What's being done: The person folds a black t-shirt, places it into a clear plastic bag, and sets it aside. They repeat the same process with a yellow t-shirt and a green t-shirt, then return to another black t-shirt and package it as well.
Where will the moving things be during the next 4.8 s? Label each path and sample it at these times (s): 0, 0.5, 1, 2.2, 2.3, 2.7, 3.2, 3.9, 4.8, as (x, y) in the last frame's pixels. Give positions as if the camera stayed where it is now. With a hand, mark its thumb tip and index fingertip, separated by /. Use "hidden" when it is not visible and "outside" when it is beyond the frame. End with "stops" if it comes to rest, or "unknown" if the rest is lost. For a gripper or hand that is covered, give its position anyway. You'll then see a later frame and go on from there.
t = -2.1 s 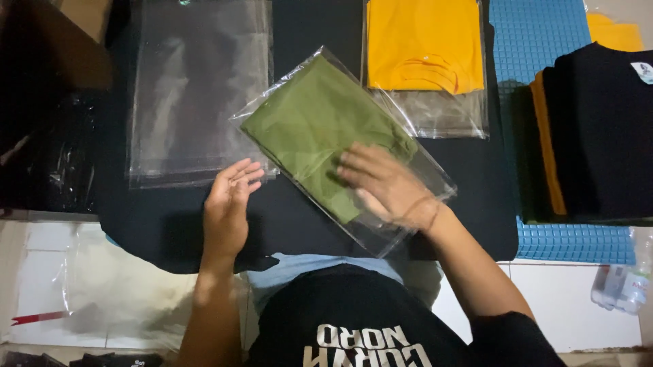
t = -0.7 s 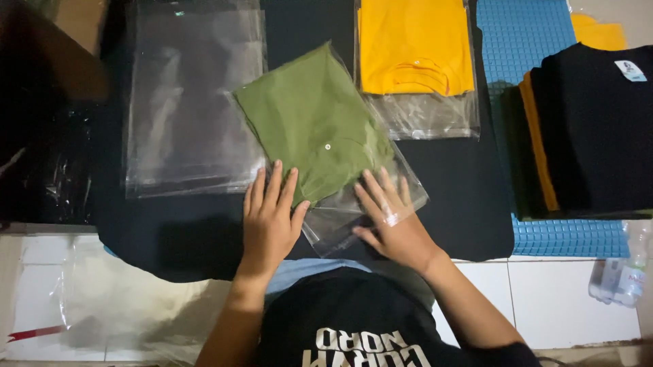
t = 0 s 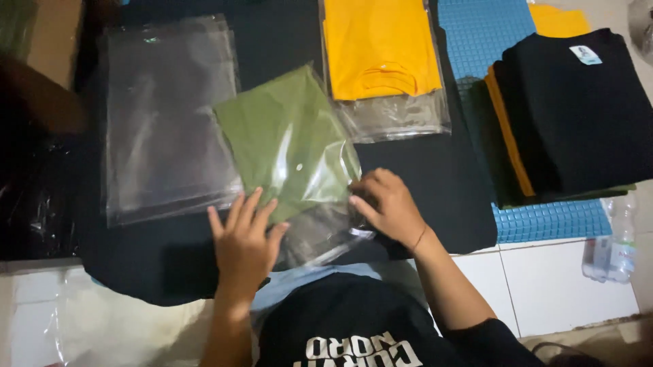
green t-shirt in clear plastic bag: (289, 151) (290, 163) (295, 136) (364, 45) (366, 48) (374, 52) (370, 46) (373, 42) (389, 37)
left hand: (287, 225)/(274, 203) (257, 208)/(238, 192) (267, 191)/(253, 171) (341, 64)/(328, 43) (340, 66)/(327, 44) (340, 63)/(327, 48) (348, 64)/(332, 47) (345, 67)/(330, 49) (383, 68)/(388, 51)
right hand: (350, 200)/(354, 189) (345, 174)/(359, 171) (362, 155)/(369, 148) unknown

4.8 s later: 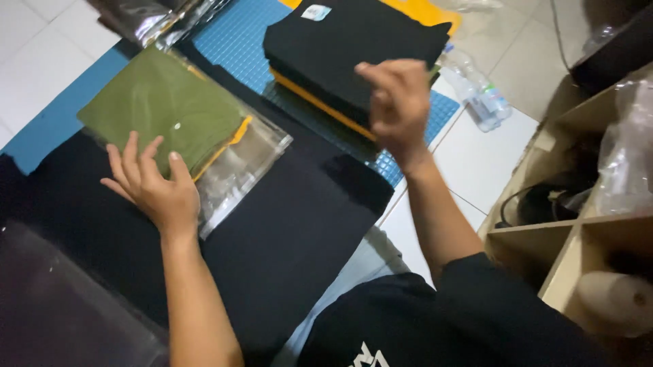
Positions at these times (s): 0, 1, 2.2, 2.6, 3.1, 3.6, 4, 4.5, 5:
folded black t-shirt: (347, 51) (352, 70) (206, 218) (156, 277) (158, 282) (166, 283) stops
left hand: (172, 158)/(162, 143) (304, 166)/(332, 140) (154, 255)/(119, 238) (94, 265)/(91, 237) (117, 337)/outside (135, 334)/(137, 338) (107, 330)/(102, 333) (105, 334)/(96, 332) (113, 328)/(109, 329)
right hand: (381, 82)/(361, 69) (354, 136)/(354, 109) (240, 193)/(225, 185) (231, 330)/(200, 288) (216, 243)/(224, 223) (218, 241)/(213, 225) (217, 242)/(219, 224) (220, 249)/(219, 229) (221, 248)/(223, 230)

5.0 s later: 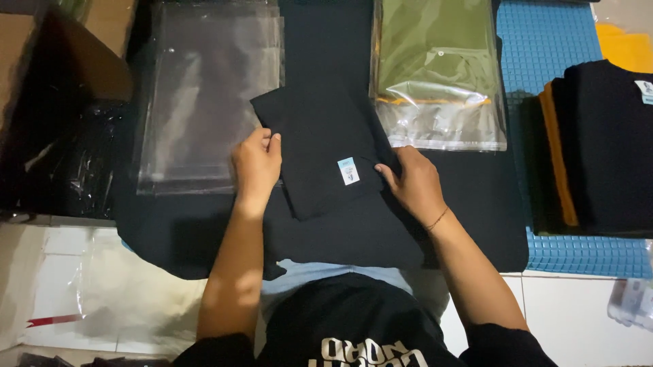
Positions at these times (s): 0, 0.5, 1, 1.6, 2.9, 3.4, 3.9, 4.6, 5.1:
folded black t-shirt: (322, 146) (323, 146) (322, 147) (314, 142) (349, 163) (348, 165) (371, 181) (374, 198) (369, 185)
clear plastic bag: (211, 98) (211, 98) (211, 98) (211, 98) (215, 101) (218, 102) (218, 101) (291, 102) (289, 104)
left hand: (275, 137)/(270, 135) (279, 148)/(281, 136) (310, 205)/(284, 179) (297, 177)/(323, 176) (211, 178)/(192, 187) (199, 180)/(202, 182) (249, 169)/(204, 153) (303, 167)/(308, 155) (324, 168)/(335, 157)
right hand: (380, 167)/(393, 157) (379, 164)/(394, 164) (389, 161)/(396, 156) (316, 226)/(332, 167) (398, 215)/(396, 192) (387, 207)/(382, 190) (429, 224)/(431, 207) (433, 236)/(435, 215) (414, 220)/(418, 205)

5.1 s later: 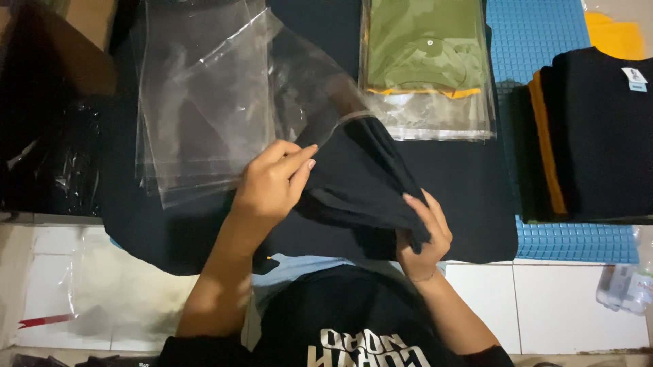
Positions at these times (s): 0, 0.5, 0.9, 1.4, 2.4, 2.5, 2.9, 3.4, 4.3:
folded black t-shirt: (357, 178) (349, 167) (353, 163) (334, 154) (286, 119) (284, 114) (288, 121) stops
clear plastic bag: (276, 97) (281, 97) (293, 105) (301, 118) (291, 119) (289, 120) (292, 126) stops
left hand: (310, 161)/(321, 150) (328, 157)/(331, 145) (332, 172)/(336, 158) (361, 199)/(358, 176) (304, 208)/(304, 184) (305, 209)/(304, 185) (324, 236)/(301, 191) (257, 174)/(243, 154) (224, 97)/(215, 78)
right hand: (403, 212)/(406, 197) (389, 213)/(393, 196) (403, 202)/(406, 187) (373, 193)/(372, 178) (331, 152)/(325, 119) (322, 154)/(317, 115) (305, 178)/(294, 164) (287, 162)/(276, 125) (254, 150)/(261, 97)

